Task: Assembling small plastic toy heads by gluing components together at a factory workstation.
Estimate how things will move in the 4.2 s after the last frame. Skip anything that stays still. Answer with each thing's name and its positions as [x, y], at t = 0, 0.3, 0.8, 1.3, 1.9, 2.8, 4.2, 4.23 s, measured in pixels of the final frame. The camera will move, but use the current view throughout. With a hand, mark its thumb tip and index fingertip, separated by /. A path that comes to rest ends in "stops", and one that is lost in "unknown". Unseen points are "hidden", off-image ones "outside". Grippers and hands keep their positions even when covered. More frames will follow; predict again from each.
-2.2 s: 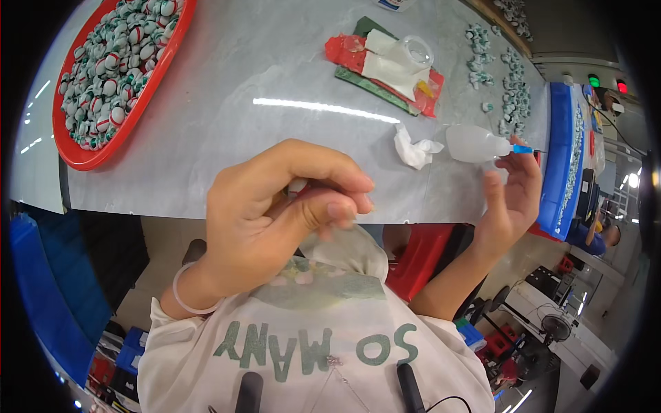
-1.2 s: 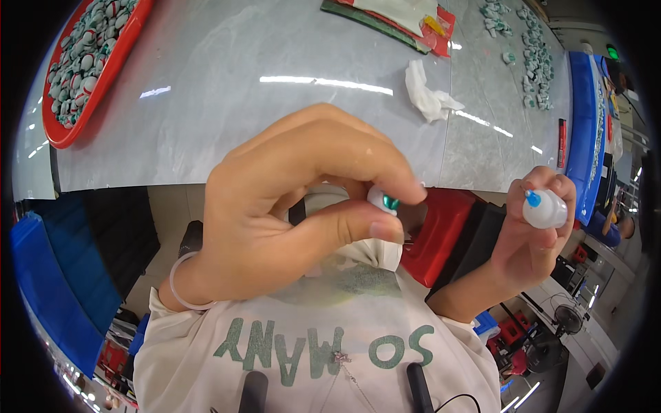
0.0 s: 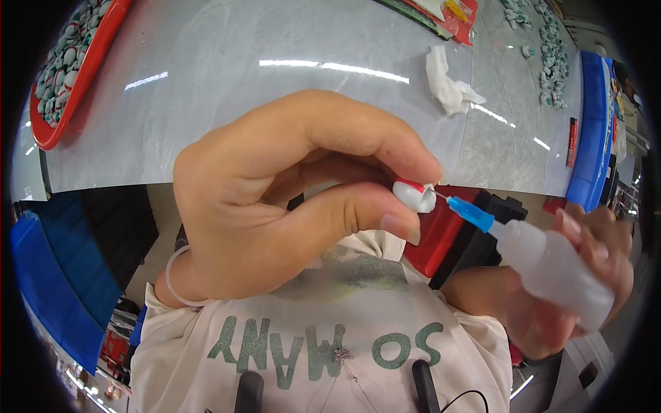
translucent glue bottle with blue needle tip: [553, 272] [534, 305] [531, 308] [526, 297] [529, 288] [570, 144] [545, 122] [545, 122]
white toy head shell with red stripe: [414, 195] [412, 202] [413, 195] [415, 194] [410, 197] [405, 178] [398, 191] [399, 193]
left hand: [428, 240]/[400, 156] [425, 233]/[399, 158] [415, 224]/[402, 160] [420, 230]/[407, 155] [425, 219]/[400, 154] [412, 204]/[389, 141] [377, 221]/[402, 148] [378, 223]/[403, 150]
right hand: [592, 309]/[618, 219] [503, 411]/[605, 285] [496, 412]/[593, 294] [522, 394]/[591, 291] [528, 339]/[585, 249] [575, 153]/[593, 143] [560, 127]/[563, 114] [561, 129]/[563, 116]

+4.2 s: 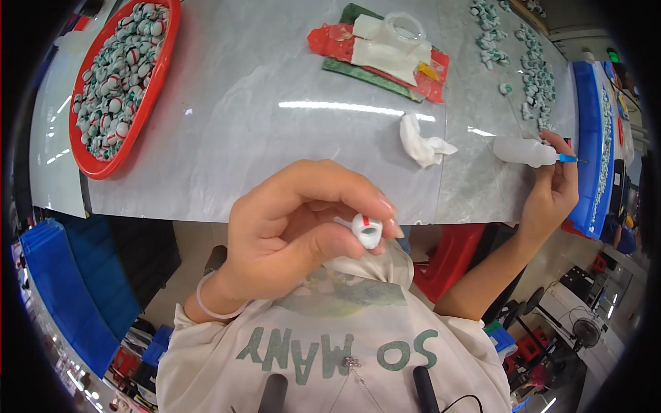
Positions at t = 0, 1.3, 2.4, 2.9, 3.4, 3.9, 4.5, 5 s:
white toy head shell with red stripe: [367, 230] [372, 232] hidden [374, 235] [376, 235] [375, 234] [326, 179] [310, 164]
small grey and black toy head insert: hidden hidden hidden hidden hidden hidden [577, 187] [458, 17]
left hand: [354, 250]/[369, 202] [380, 267]/[362, 202] unknown
right hand: [547, 151]/[549, 137] [543, 153]/[548, 142] [543, 155]/[549, 144] [544, 156]/[551, 147] [546, 156]/[546, 149] [541, 154]/[547, 142] [577, 199]/[592, 179] [468, 29]/[467, 4]

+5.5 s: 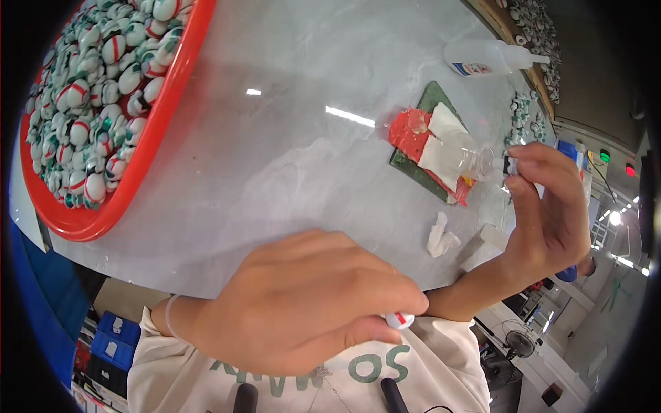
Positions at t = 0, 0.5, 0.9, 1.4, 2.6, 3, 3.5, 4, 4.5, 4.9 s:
white toy head shell with red stripe: [400, 319] [405, 330] [402, 310] [396, 281] [386, 289] [383, 297] [382, 295] [404, 296] [398, 298] [396, 305]
small grey and black toy head insert: [510, 165] [516, 177] [549, 203] [513, 270] [411, 296] [402, 298] [397, 293] [403, 316] [385, 314] [382, 317]
left hand: [388, 333]/[407, 303] [394, 343]/[413, 306] [396, 328]/[417, 291] [391, 308]/[386, 254] [388, 319]/[376, 271] [372, 317]/[371, 294] [372, 299]/[369, 291] [403, 343]/[402, 265] [401, 358]/[410, 279] [399, 357]/[408, 280]
right hand: [508, 172]/[528, 161] [515, 186]/[532, 172] [544, 221]/[565, 209] [523, 286]/[530, 265] [402, 294]/[429, 308] [400, 297]/[421, 309] [387, 295]/[413, 305] [379, 335]/[437, 286] [382, 346]/[425, 281] [382, 342]/[423, 281]

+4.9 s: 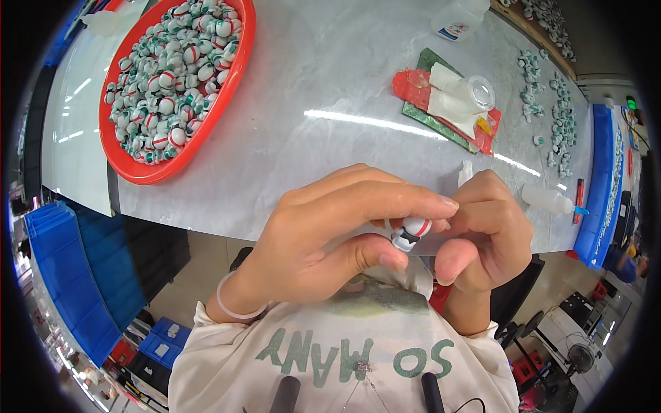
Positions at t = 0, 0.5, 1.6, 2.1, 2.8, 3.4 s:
translucent glue bottle with blue needle tip: [546, 199] [546, 199] [546, 199] [546, 199] [546, 199] [604, 162]
white toy head shell with red stripe: [416, 226] [366, 203] hidden hidden hidden hidden
small grey and black toy head insert: [404, 241] [358, 224] hidden hidden hidden hidden
left hand: [423, 287]/[429, 207] [364, 255]/[373, 158] [205, 22]/[180, 9] [180, 97]/[175, 66] [189, 85]/[194, 60] [199, 71]/[192, 24]
right hand: [412, 284]/[452, 221] [427, 278]/[452, 220] [417, 229]/[438, 221] [414, 229]/[438, 223] [540, 201]/[567, 186] [598, 157]/[599, 151]

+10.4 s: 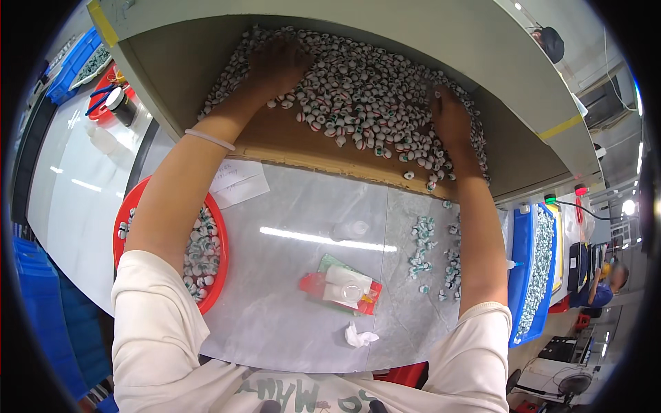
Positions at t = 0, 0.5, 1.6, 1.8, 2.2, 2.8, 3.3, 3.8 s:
left hand: [304, 61]/[296, 44] [338, 79]/[335, 57] [357, 110]/[363, 88] [353, 91]/[356, 75] [351, 87]/[351, 67] [347, 89]/[345, 72] [336, 74]/[342, 60] [331, 67]/[329, 64]
right hand: [435, 98]/[436, 91] [423, 102]/[427, 93] [421, 120]/[425, 99] [423, 113]/[429, 92] [424, 107]/[429, 88] [427, 116]/[432, 96] [447, 216]/[448, 198] [433, 228]/[435, 218]

